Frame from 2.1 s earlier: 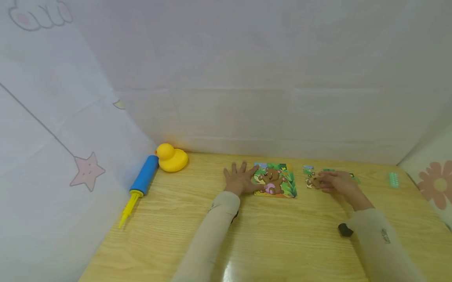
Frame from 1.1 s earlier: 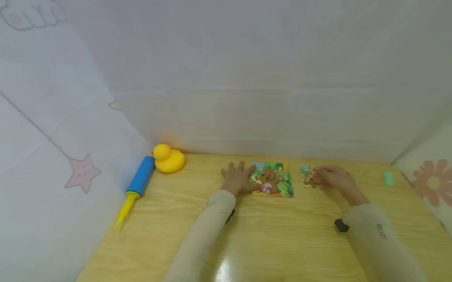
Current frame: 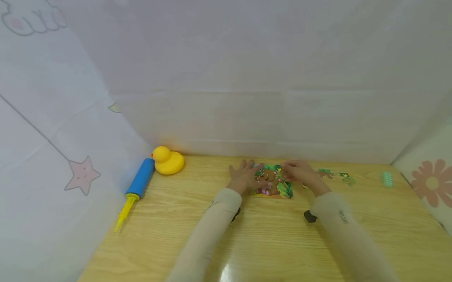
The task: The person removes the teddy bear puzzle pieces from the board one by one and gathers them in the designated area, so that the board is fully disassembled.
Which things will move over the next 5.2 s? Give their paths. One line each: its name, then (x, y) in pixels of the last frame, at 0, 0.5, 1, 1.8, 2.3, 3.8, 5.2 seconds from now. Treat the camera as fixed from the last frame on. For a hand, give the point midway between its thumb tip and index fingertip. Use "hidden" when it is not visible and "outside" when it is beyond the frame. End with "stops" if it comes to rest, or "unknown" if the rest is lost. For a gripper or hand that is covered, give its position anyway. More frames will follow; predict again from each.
brown puzzle piece with bear's face: (270, 179) (270, 179) (270, 178) (270, 177) (270, 177) (293, 172) (330, 182)
right hand: (276, 166) (271, 172) (270, 175) (268, 176) (269, 173) (292, 165) (330, 178)

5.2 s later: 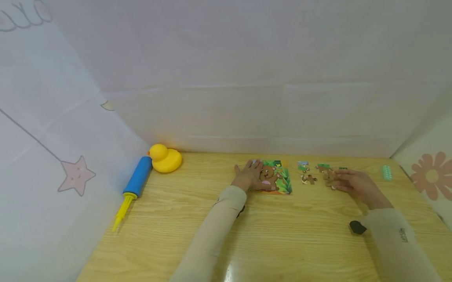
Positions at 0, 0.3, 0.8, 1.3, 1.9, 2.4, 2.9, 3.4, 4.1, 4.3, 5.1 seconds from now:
right hand: (330, 173) (328, 173) (327, 173) (333, 171) (333, 170) (319, 165) (291, 165) (280, 168) stops

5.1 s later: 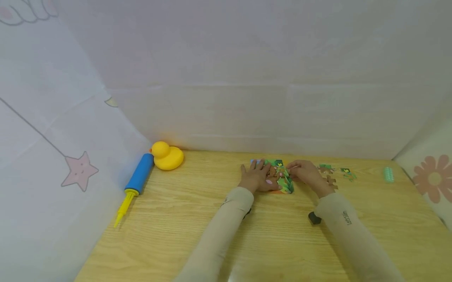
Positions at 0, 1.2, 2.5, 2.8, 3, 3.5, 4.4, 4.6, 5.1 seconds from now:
puzzle piece with bear's paw and leaves: (282, 172) (308, 169) (350, 184) stops
right hand: (282, 169) (309, 163) (350, 180) (350, 180) (355, 178) (352, 171) (291, 163) (272, 168) (256, 178)

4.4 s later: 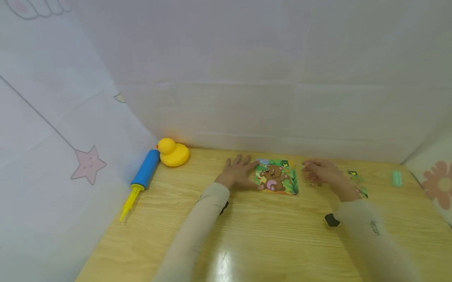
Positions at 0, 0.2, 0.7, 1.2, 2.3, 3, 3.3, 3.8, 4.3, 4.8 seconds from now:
puzzle piece with bear's foot and yellow patch: (266, 186) (266, 186) (266, 186) (265, 183) (270, 181) (293, 180) (307, 184) (322, 192) (321, 195) (319, 196)
right hand: (297, 164) (277, 169) (261, 178) (262, 179) (266, 173) (291, 173) (303, 177) (319, 186) (319, 188) (322, 182)

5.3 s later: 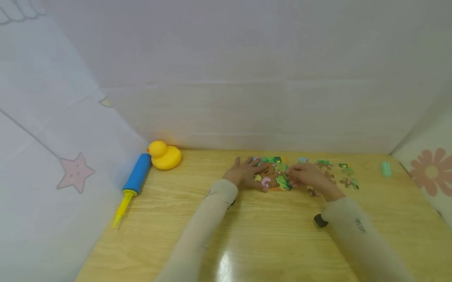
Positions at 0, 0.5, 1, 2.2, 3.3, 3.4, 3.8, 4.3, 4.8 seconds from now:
puzzle piece with bear's pink belly: (270, 183) (270, 183) (270, 183) (279, 177) (330, 189) (332, 190) (333, 193) stops
right hand: (281, 172) (271, 177) (271, 178) (277, 171) (333, 184) (335, 185) (335, 187) (338, 184) (338, 182)

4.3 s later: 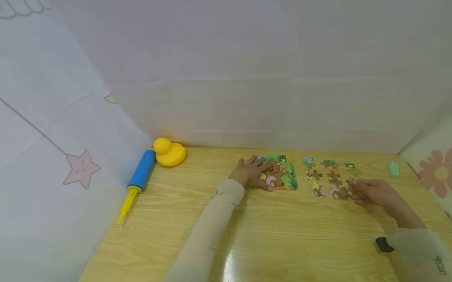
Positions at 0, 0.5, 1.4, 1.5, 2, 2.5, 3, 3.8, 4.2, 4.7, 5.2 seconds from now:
corner puzzle piece with green leaves: (290, 183) (290, 183) (290, 183) (290, 183) (290, 183) (289, 182) (289, 183) (321, 181) (344, 187) hidden hidden
right hand: (345, 182) (345, 181) (292, 168) (288, 168) (285, 169) (282, 172) (282, 173) (316, 169) (338, 176) unknown

